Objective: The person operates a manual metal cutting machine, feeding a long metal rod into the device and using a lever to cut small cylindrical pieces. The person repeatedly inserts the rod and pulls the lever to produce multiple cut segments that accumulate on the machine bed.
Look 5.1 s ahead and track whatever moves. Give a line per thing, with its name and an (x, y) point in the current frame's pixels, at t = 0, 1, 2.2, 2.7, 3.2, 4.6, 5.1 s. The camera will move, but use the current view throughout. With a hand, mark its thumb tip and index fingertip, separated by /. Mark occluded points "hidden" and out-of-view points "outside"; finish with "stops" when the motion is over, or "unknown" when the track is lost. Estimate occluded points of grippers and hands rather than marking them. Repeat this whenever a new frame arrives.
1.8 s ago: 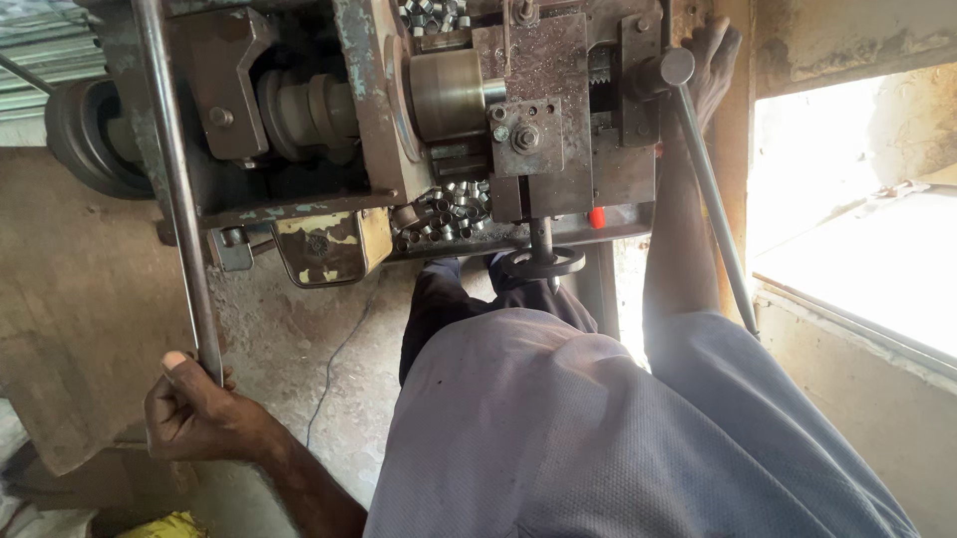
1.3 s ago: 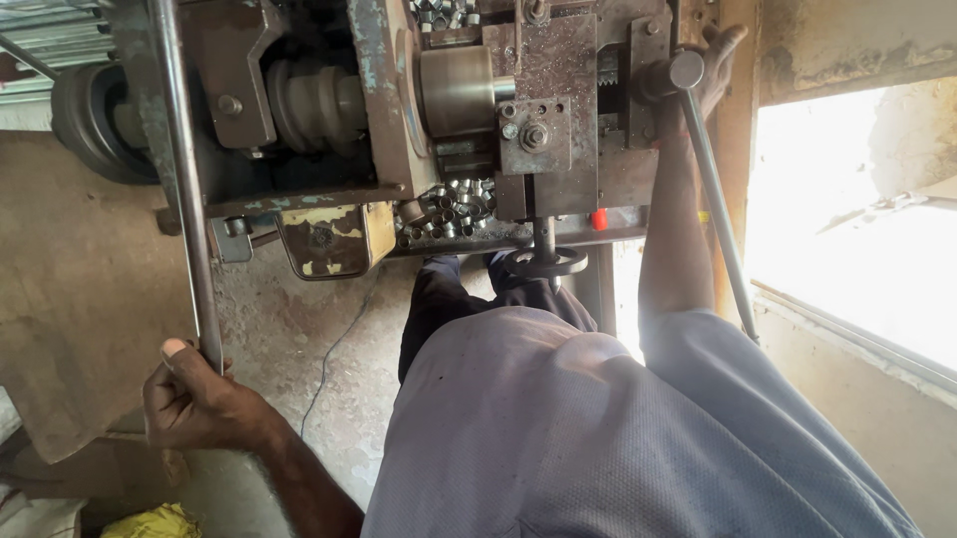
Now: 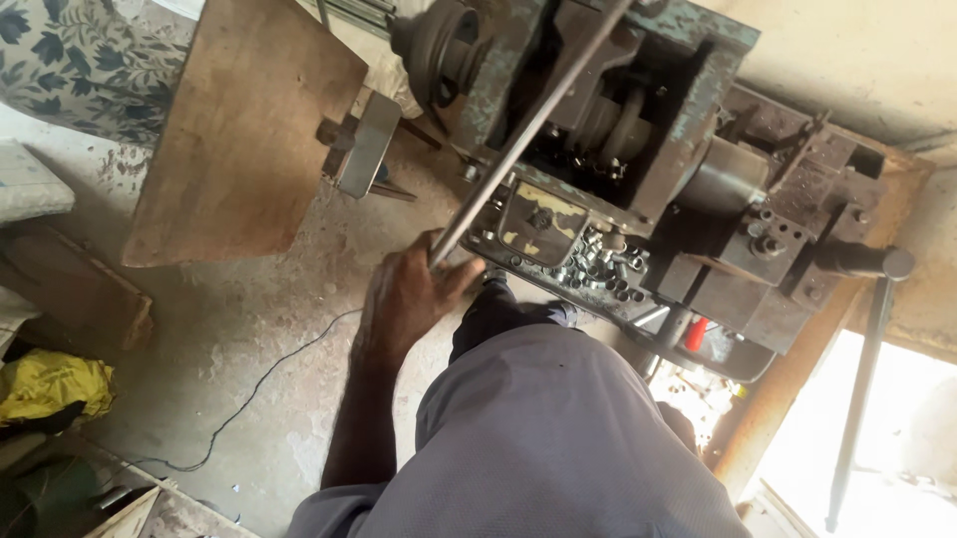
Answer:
long steel lever with red thread: (534, 126) (487, 168) (259, 234) (239, 242) (333, 157) (233, 241) (222, 189)
black handwheel: (656, 353) (668, 313) (593, 228) (586, 258) (606, 316) (586, 273) (577, 284)
left hand: (474, 262)/(449, 247) (477, 342)/(448, 301) (367, 385)/(339, 365) (313, 383)/(300, 369) (229, 290)/(261, 295) (165, 441)/(197, 401) (166, 360)/(111, 358)
right hand: (650, 398)/(654, 378) (626, 297)/(646, 285) (569, 216)/(573, 185) (545, 248)/(561, 202) (537, 271)/(550, 236) (563, 271)/(579, 251) (535, 295)/(531, 291)

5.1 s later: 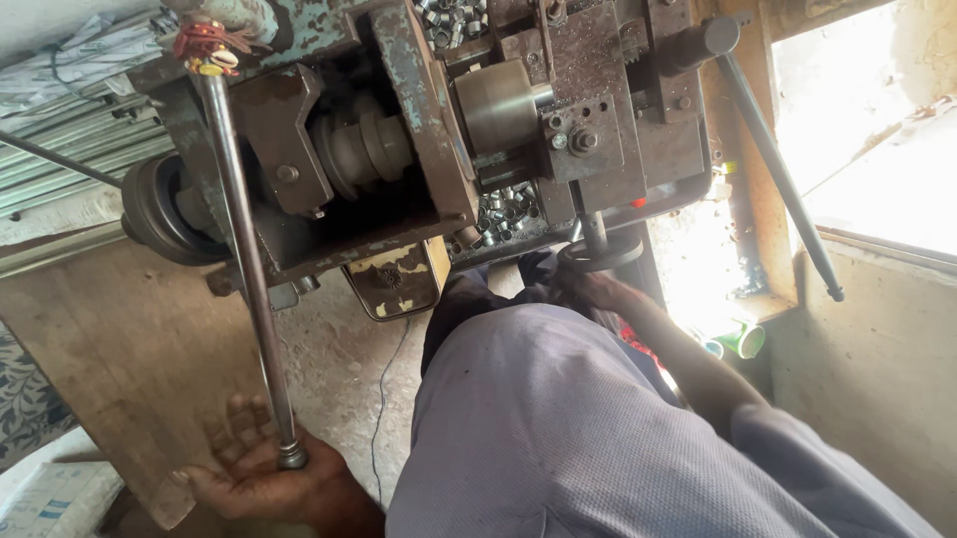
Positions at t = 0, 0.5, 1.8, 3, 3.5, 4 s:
long steel lever with red thread: (247, 257) (225, 246) (204, 259) stops
left hand: (249, 448)/(190, 448) (218, 438)/(155, 465) (121, 459)/(158, 452) (128, 458)/(141, 439) (131, 464)/(123, 453) (104, 467)/(121, 446)
right hand: (560, 271)/(555, 267) (550, 270)/(548, 271) (565, 273)/(560, 267) (643, 243)/(608, 274) (662, 240)/(628, 273) (610, 263)/(606, 266)

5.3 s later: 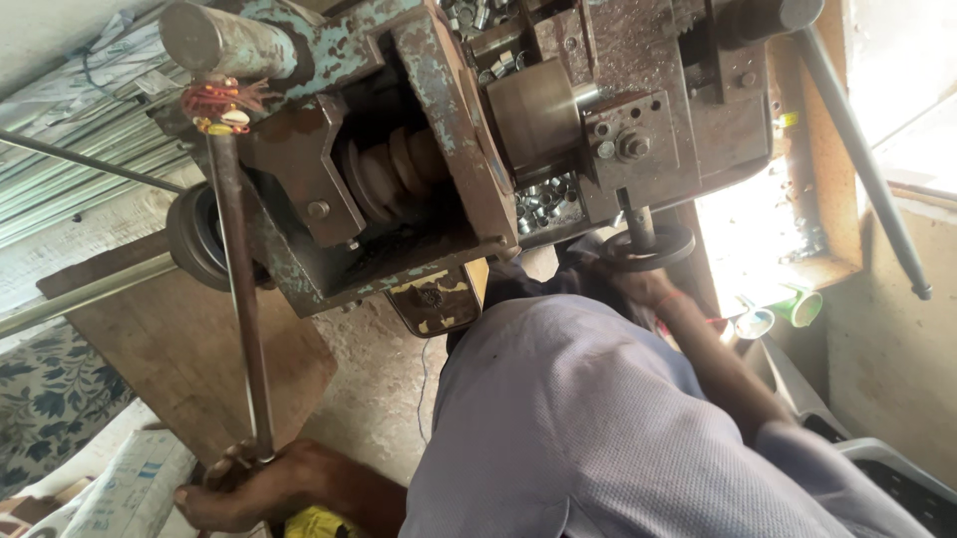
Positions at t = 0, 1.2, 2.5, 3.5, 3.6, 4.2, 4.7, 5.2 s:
left hand: (182, 503)/(215, 474) (184, 492)/(201, 464) (214, 481)/(212, 474) (176, 494)/(186, 467) (177, 497)/(191, 467) (183, 487)/(218, 463) (246, 448)/(204, 487) (170, 499)/(217, 468)
right hand: (595, 269)/(595, 256) (709, 242)/(663, 269) (652, 274)/(636, 248) (702, 239)/(664, 272) (709, 234)/(670, 272) (670, 274)/(669, 264) (615, 255)/(618, 251) (666, 261)/(656, 263)

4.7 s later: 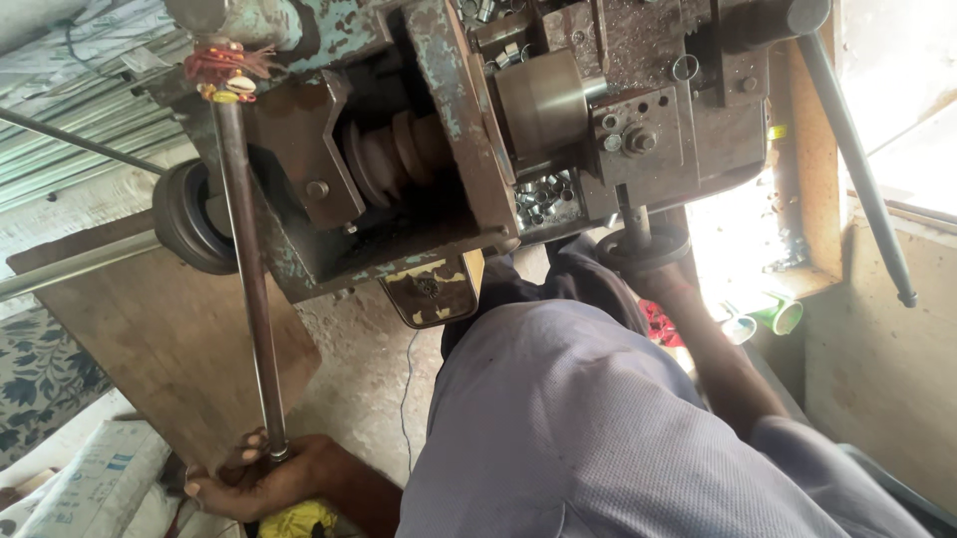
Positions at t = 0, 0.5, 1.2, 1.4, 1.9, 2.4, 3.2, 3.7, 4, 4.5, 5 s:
long steel lever with red thread: (251, 271) (237, 274) (237, 274) (235, 274) (229, 271) (248, 272) (230, 272) (228, 273) (228, 267) (249, 269) (236, 274)
left hand: (234, 445)/(191, 485) (153, 498)/(203, 465) (161, 489)/(200, 462) (156, 493)/(195, 464) (155, 491)/(186, 464) (183, 490)/(192, 454) (154, 490)/(181, 459) (157, 488)/(173, 458) (157, 486)/(171, 456) (213, 473)/(198, 477) (154, 496)/(169, 464)
right hand: (608, 256)/(611, 252) (659, 263)/(649, 265) (693, 246)/(666, 263) (701, 241)/(664, 272) (622, 247)/(617, 248) (660, 279)/(637, 246) (637, 267)/(634, 269) (689, 241)/(665, 258) (596, 255)/(592, 246) (625, 254)/(622, 254) (666, 257)/(655, 247)

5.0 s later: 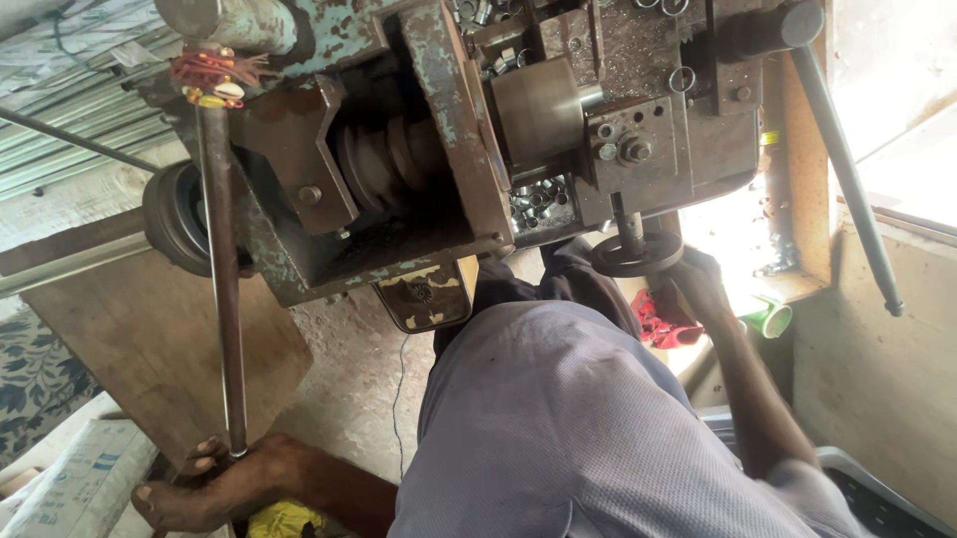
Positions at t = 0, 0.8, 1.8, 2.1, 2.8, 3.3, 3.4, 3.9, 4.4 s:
left hand: (139, 499)/(155, 466) (147, 492)/(151, 471) (171, 490)/(208, 468) (140, 499)/(191, 480) (146, 497)/(158, 466) (147, 490)/(163, 460) (142, 489)/(167, 464) (200, 473)/(179, 473) (142, 494)/(156, 464)
right hand: (659, 258)/(648, 247) (700, 239)/(655, 263) (636, 262)/(630, 251) (621, 276)/(614, 258) (693, 248)/(643, 271) (597, 269)/(598, 264) (606, 253)/(608, 249) (638, 263)/(634, 241) (655, 251)/(647, 251)

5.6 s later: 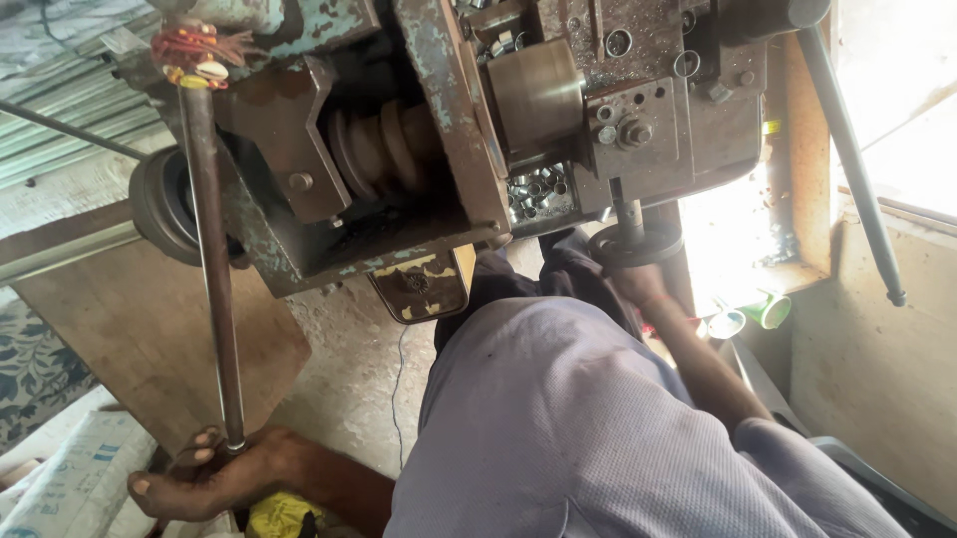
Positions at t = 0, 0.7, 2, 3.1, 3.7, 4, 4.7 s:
left hand: (137, 485)/(168, 459) (133, 485)/(171, 466) (138, 479)/(151, 454) (138, 484)/(149, 455) (139, 484)/(140, 462) (139, 481)/(141, 460) (143, 485)/(160, 457)
right hand: (599, 252)/(599, 248) (591, 259)/(586, 241) (600, 263)/(607, 268) (660, 252)/(650, 256) (673, 251)/(644, 256) (691, 237)/(648, 257) (602, 276)/(593, 268)

